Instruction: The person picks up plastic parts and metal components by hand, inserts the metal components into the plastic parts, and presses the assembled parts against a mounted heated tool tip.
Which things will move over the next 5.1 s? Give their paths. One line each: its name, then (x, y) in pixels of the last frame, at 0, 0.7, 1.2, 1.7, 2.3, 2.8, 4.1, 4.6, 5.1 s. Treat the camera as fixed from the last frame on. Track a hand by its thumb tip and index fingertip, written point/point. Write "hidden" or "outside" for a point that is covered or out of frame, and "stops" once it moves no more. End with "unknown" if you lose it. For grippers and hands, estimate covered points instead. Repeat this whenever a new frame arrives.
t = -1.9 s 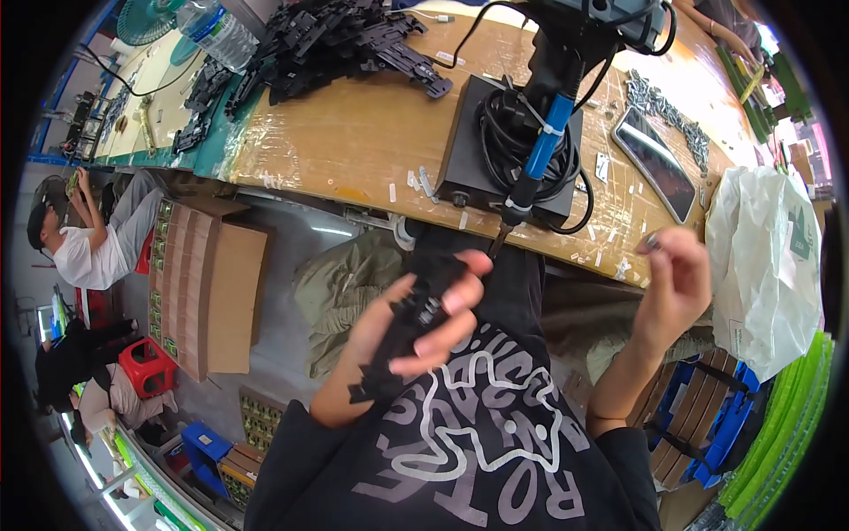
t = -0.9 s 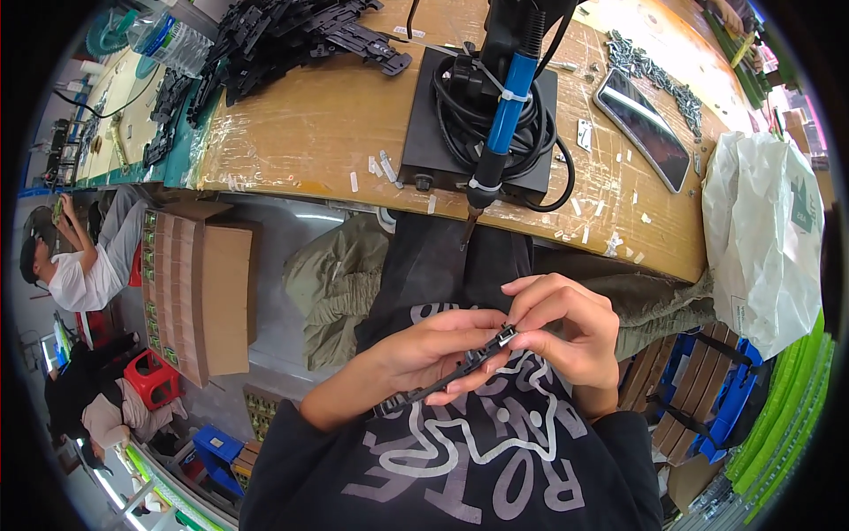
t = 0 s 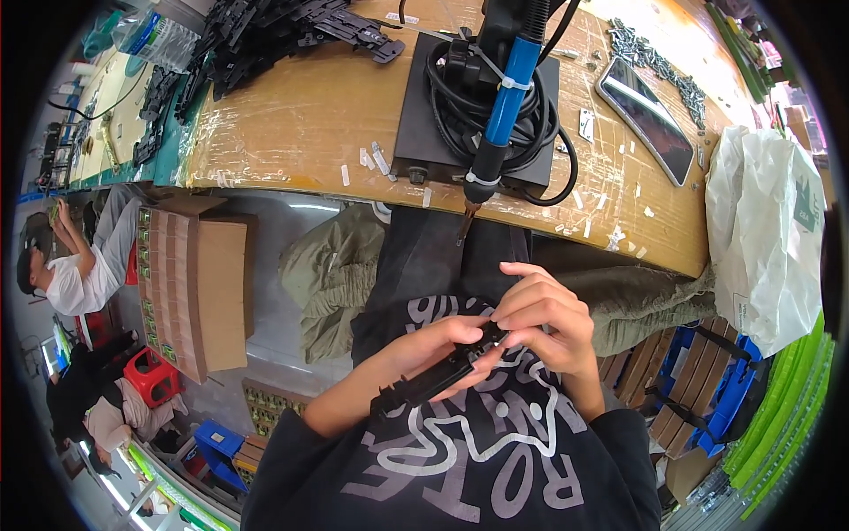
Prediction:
black plastic chassis part: (439, 373) (446, 303) (448, 306) (451, 310) (451, 306) (452, 302) (449, 307) (454, 307) (683, 362)
left hand: (482, 328)/(503, 342) (447, 259)/(445, 256) (451, 262)/(449, 257) (451, 263)/(449, 258) (449, 262)/(447, 256) (447, 256)/(447, 250) (449, 263)/(449, 258) (454, 264)/(456, 255) (302, 241)/(310, 232)
right hand: (501, 343)/(508, 324) (462, 319)/(461, 299) (464, 321)/(464, 302) (470, 322)/(465, 302) (468, 315)/(465, 297) (469, 313)/(468, 294) (466, 319)/(466, 302) (472, 318)/(473, 302) (674, 358)/(679, 366)

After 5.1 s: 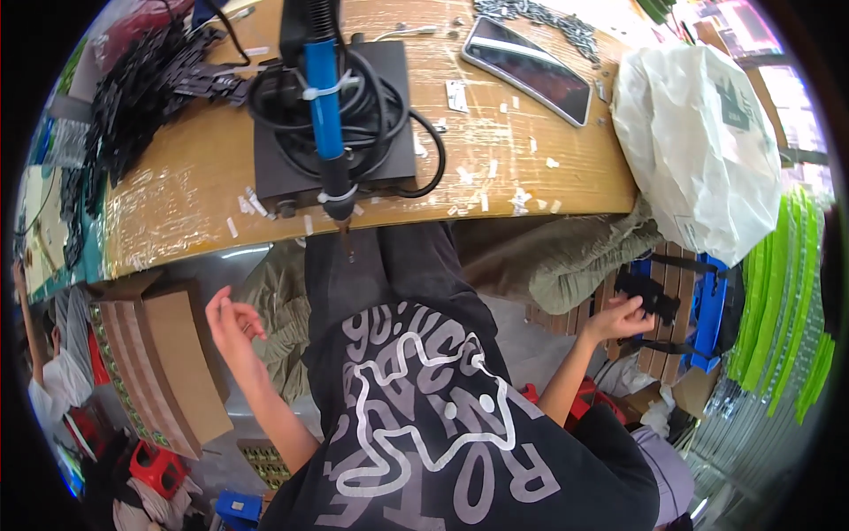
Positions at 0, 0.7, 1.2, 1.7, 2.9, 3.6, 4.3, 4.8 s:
black plastic chassis part: (93, 189) (93, 189) (93, 189) (104, 165) (382, 388) (391, 363) (368, 376) (363, 325)
small silver metal component: hidden hidden hidden hidden (457, 344) (439, 313) (417, 343) hidden
left hand: (227, 295)/(233, 284) (191, 260)/(192, 248) (125, 217)/(110, 218) (109, 177)/(96, 176) (358, 379)/(358, 364) (373, 369)/(375, 353) (377, 353)/(424, 340) (369, 298)/(357, 273)
right hand: (636, 296)/(644, 302) (620, 150)/(626, 139) (547, 25)/(546, 16) (553, 24)/(551, 20) (457, 351)/(476, 338) (437, 318)/(456, 308) (423, 351)/(440, 317) (396, 315)/(388, 283)

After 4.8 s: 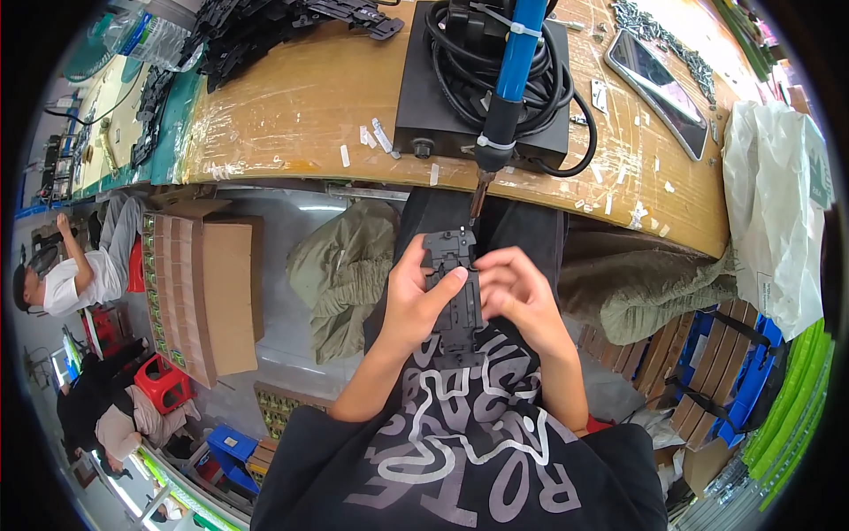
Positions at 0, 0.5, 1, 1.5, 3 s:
left hand: (464, 272)/(457, 244) (470, 266)/(461, 236) (472, 266)/(462, 239) (477, 263)/(465, 237) (473, 256)/(463, 230)
right hand: (488, 297)/(486, 262) (480, 319)/(478, 275) (484, 319)/(478, 272) (489, 315)/(480, 268) (486, 328)/(479, 261)

